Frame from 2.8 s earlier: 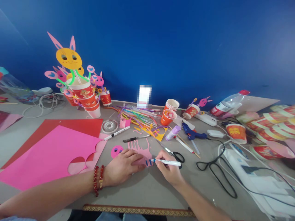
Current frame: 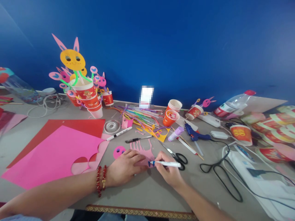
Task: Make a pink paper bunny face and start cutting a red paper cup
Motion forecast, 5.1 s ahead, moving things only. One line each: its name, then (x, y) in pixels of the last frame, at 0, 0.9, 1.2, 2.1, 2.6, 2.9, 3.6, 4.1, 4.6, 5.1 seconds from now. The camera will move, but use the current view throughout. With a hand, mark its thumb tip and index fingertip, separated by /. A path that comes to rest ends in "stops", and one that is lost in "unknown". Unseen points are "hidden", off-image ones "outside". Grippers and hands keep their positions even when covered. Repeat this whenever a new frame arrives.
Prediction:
white marker with blue tip: (166, 164) (168, 163) (171, 163) (162, 173) (154, 184) (154, 176) (148, 163) (137, 129) (132, 135) (132, 135)
left hand: (137, 170)/(149, 168) (136, 170)/(149, 168) (136, 170)/(148, 168) (138, 163)/(138, 166) (139, 172)/(139, 173) (141, 175)/(139, 171) (144, 164)/(135, 160) (130, 133)/(127, 131) (132, 137)/(131, 136) (139, 173)/(141, 158)
right hand: (157, 161)/(158, 166) (158, 162)/(160, 167) (160, 160)/(160, 164) (150, 169)/(150, 173) (141, 177)/(140, 179) (149, 174)/(148, 170) (158, 161)/(153, 160) (155, 150)/(157, 156) (159, 146)/(161, 152) (178, 164)/(176, 160)

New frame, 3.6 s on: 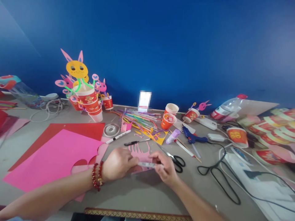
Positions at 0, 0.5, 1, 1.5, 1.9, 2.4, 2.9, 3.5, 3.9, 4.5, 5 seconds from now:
white marker with blue tip: (145, 165) (135, 132) (131, 137) (131, 137) (131, 137) hidden hidden hidden hidden hidden hidden
light pink paper scrap: (142, 157) (142, 157) (142, 157) (142, 157) (145, 159) (138, 147) (141, 152) (140, 147) (135, 137) (130, 132) (130, 134)
small black-handled scissors: (173, 158) (173, 158) (173, 158) (173, 158) (173, 159) (177, 161) (157, 147) (158, 145) (158, 142) (147, 152) (147, 152)
left hand: (142, 165)/(133, 161) (129, 135)/(126, 134) (131, 139)/(129, 139) (137, 175)/(139, 160) (136, 163)/(139, 163) (133, 151)/(139, 149) (128, 160)/(139, 153) (139, 158)/(141, 161) (138, 146)/(139, 151) (136, 138)/(139, 139) (136, 138)/(139, 139)
right hand: (155, 162)/(151, 161) (153, 152)/(155, 158) (156, 148)/(158, 154) (175, 166)/(173, 162) (180, 164)/(178, 163) (181, 168)/(180, 166) (147, 153)/(151, 148) (148, 152)/(156, 148) (153, 146)/(155, 145) (147, 157)/(145, 159) (145, 155)/(144, 159)

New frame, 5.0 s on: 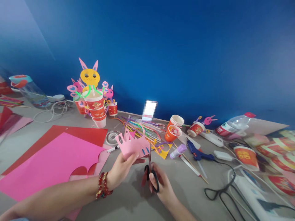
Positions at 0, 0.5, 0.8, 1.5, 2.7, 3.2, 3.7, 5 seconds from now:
left hand: (142, 152)/(143, 153) (142, 152)/(144, 153) (141, 152)/(144, 154) (141, 151)/(145, 154) (142, 150)/(133, 162) (142, 150)/(145, 152) (139, 149)/(143, 150) (139, 148)/(141, 151)
right hand: (149, 172)/(147, 176) (148, 172)/(148, 176) (148, 171)/(147, 175) (149, 171)/(149, 175) (150, 172)/(153, 175) (150, 171)/(153, 175) (151, 172)/(155, 175) (152, 173)/(157, 175)

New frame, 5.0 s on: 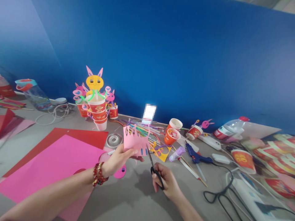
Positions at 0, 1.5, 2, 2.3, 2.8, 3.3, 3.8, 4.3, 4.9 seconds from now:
small black-handled scissors: (153, 166) (154, 166) (151, 171) stops
left hand: (140, 150)/(141, 153) (137, 150)/(139, 154) (137, 147)/(137, 149) (138, 150)/(141, 152) (138, 152)/(140, 155) (139, 152)/(141, 155) (139, 153)/(139, 156) (138, 153)/(141, 155) (137, 154)/(142, 155)
right hand: (152, 174)/(156, 177) (152, 174)/(160, 176) (153, 181)/(153, 180) (154, 182)/(153, 182) (152, 182)/(154, 181) stops

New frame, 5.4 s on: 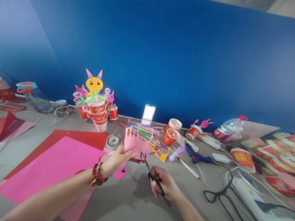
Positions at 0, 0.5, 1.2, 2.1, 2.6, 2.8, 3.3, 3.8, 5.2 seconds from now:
left hand: (138, 153)/(142, 155) (139, 152)/(142, 153) (139, 153)/(143, 153) (140, 153)/(144, 156) (140, 153)/(144, 157) (141, 153)/(144, 157) (142, 154)/(145, 159) (142, 153)/(144, 158) (143, 157)/(145, 162)

